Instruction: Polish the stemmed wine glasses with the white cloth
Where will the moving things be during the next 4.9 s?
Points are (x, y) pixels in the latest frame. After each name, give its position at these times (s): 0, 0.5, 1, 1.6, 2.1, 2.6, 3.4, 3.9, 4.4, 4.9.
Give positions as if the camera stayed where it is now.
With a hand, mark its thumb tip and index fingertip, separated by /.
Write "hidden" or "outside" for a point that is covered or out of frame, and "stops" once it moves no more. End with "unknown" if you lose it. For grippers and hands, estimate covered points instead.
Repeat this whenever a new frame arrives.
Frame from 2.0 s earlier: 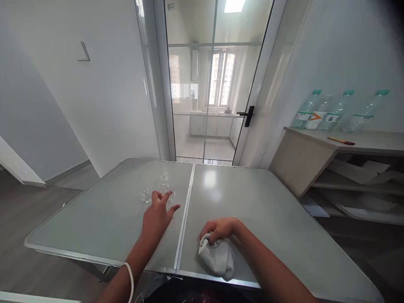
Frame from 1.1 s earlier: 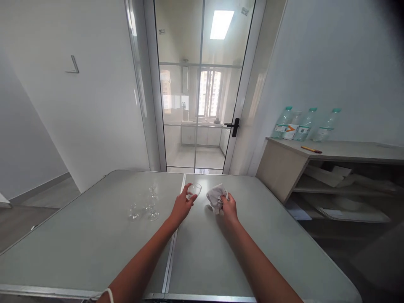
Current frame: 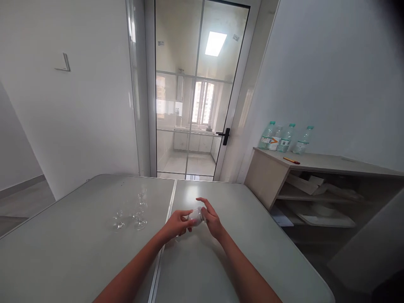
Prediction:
white cloth: (196, 217) (197, 214) (195, 218) (197, 221) (197, 219) (199, 217) (193, 201) (204, 212) (196, 203) (193, 212)
clear stemmed wine glass: (193, 219) (193, 215) (192, 221) (193, 223) (194, 220) (195, 219) (186, 208) (203, 223) (187, 202) (194, 217)
left hand: (195, 222)/(197, 218) (186, 223)/(194, 210) (190, 219)/(193, 220) (194, 220)/(194, 229) (190, 228)/(194, 217) (195, 220)/(194, 227) (187, 211)/(186, 220) (195, 227)/(197, 227) (187, 209)/(187, 216) (192, 224)/(191, 227)
right hand: (203, 208)/(196, 202) (200, 206)/(196, 203) (199, 210)/(195, 211) (202, 210)/(199, 208) (200, 208)/(197, 208) (203, 209)/(201, 207) (194, 211)/(191, 211) (207, 207)/(204, 211) (195, 213)/(192, 217) (196, 213)/(193, 216)

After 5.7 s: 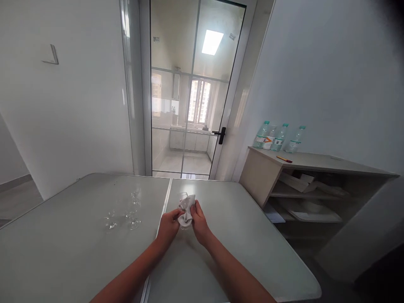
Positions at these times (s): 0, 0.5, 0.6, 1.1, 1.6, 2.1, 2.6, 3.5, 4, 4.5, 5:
white cloth: (187, 211) (188, 215) (188, 219) (184, 216) (184, 218) (194, 209) (190, 212) (200, 208) (184, 234) (184, 236) (194, 220)
clear stemmed wine glass: (183, 204) (184, 205) (184, 206) (177, 205) (178, 205) (180, 205) (181, 213) (184, 210) (180, 209) (182, 211) (195, 203)
left hand: (183, 216)/(183, 221) (185, 208)/(181, 213) (181, 204)/(176, 206) (179, 203)/(176, 199) (180, 202)/(175, 197) (177, 203)/(177, 196) (187, 219)/(181, 201) (189, 218)/(184, 201) (187, 210)/(179, 199) (189, 212)/(183, 200) (158, 206)/(158, 202)
right hand: (191, 206)/(186, 202) (185, 210)/(186, 207) (186, 212)/(184, 211) (179, 219)/(183, 215) (184, 220)/(185, 220) (196, 203)/(198, 203) (188, 210)/(188, 213) (196, 211)/(197, 212) (193, 238)/(177, 227) (193, 239)/(179, 231) (201, 228)/(192, 218)

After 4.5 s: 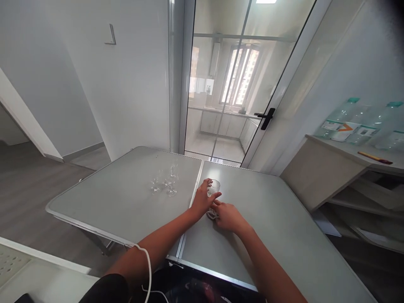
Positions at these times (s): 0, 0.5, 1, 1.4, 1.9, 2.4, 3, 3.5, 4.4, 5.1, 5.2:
white cloth: (212, 213) (223, 202) (239, 200) (226, 196) (213, 205) (220, 201) (221, 190) (217, 197) stops
clear stemmed wine glass: (214, 191) (226, 186) (249, 187) (253, 190) stops
clear stemmed wine glass: (171, 184) (171, 184) (170, 184) (171, 182) (188, 172) (209, 183) (214, 194) (214, 198) stops
left hand: (220, 194)/(214, 181) (193, 181)/(192, 178) (177, 188)/(167, 184) (177, 186)/(169, 182) (193, 174)/(188, 172) (209, 189)/(205, 182) (213, 203)/(212, 191) (209, 204)/(211, 194) (211, 200)/(201, 204) (211, 208)/(204, 206) (208, 206)/(207, 201)
right hand: (221, 218)/(208, 207) (229, 211)/(221, 199) (241, 207)/(239, 203) (228, 199)/(226, 201) (216, 201)/(212, 198) (228, 196)/(226, 198) (227, 191)/(224, 190) (221, 195)/(219, 182) (224, 204)/(220, 187) (219, 206)/(214, 186) (219, 202)/(215, 186)

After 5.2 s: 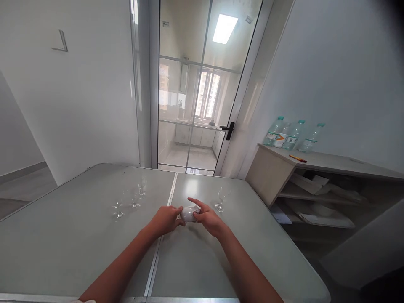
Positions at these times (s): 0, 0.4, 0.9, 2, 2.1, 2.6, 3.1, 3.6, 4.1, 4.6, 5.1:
white cloth: (191, 214) (195, 213) (193, 213) (197, 201) (196, 201) (196, 210) (197, 205) (191, 210) (195, 197) (197, 208) (194, 193)
clear stemmed wine glass: (187, 214) (192, 214) (190, 213) (188, 207) (188, 208) (191, 213) (191, 210) (191, 217) (186, 199) (194, 216) (191, 201)
left hand: (183, 223)/(182, 217) (191, 216)/(180, 225) (186, 222)/(187, 213) (186, 214)/(183, 205) (187, 216)/(183, 205) (192, 223)/(186, 223) (189, 219)/(183, 220) (184, 222)/(184, 226) (185, 202)/(185, 212) (191, 221)/(186, 226) (189, 209)/(183, 221)
right hand: (193, 216)/(189, 200) (197, 208)/(194, 193) (197, 201)/(193, 194) (202, 197)/(202, 188) (203, 198)/(201, 187) (202, 203)/(197, 192) (203, 200)/(203, 190) (197, 207)/(193, 210) (199, 202)/(196, 189) (201, 203)/(195, 206) (193, 210)/(187, 202)

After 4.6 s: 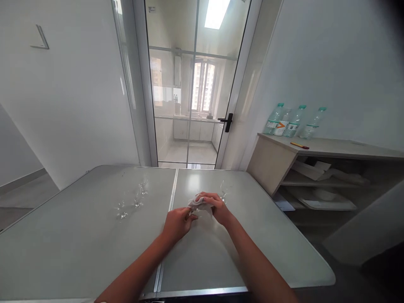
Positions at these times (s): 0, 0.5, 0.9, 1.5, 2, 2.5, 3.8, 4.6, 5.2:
white cloth: (199, 203) (195, 188) (201, 207) (197, 195) (198, 205) (196, 196) (190, 200) (188, 210) (187, 206)
clear stemmed wine glass: (198, 210) (193, 196) (198, 210) (192, 199) (198, 209) (193, 201) (189, 205) (185, 207) (182, 202)
left hand: (194, 216)/(190, 221) (192, 204)/(187, 216) (195, 215)/(191, 221) (191, 201)/(189, 212) (195, 216)/(192, 219) (195, 202)/(193, 214) (185, 209)/(189, 214) (190, 200)/(186, 193) (184, 197)/(179, 190)
right hand: (203, 197)/(198, 201) (195, 205)/(189, 198) (200, 197)/(198, 197) (202, 195)/(200, 185) (196, 199)/(195, 199) (203, 195)/(199, 184) (191, 204)/(187, 204) (184, 215)/(185, 217) (185, 212)/(187, 213)

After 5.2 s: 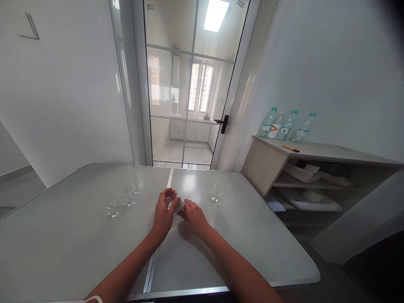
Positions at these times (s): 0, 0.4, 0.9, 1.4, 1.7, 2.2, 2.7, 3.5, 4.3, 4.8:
white cloth: (180, 206) (184, 202) (178, 224) (176, 219) (181, 206) (186, 204) (191, 205) (198, 207) (189, 203) (183, 224)
clear stemmed wine glass: (175, 203) (178, 205) (177, 209) (173, 205) (176, 202) (178, 209) (188, 220) (187, 207) (177, 201) (172, 204)
left hand: (177, 197)/(172, 191) (179, 199)/(175, 191) (180, 200)/(179, 194) (171, 195)/(172, 188) (176, 199)/(173, 189) (183, 213)/(178, 199) (192, 227)/(194, 213) (189, 214)/(186, 198) (178, 199)/(174, 191) (180, 200)/(173, 191)
right hand: (178, 213)/(180, 214) (186, 200)/(179, 204) (175, 217)/(175, 222) (174, 217)/(173, 225) (183, 212)/(181, 212) (184, 204)/(181, 204) unknown

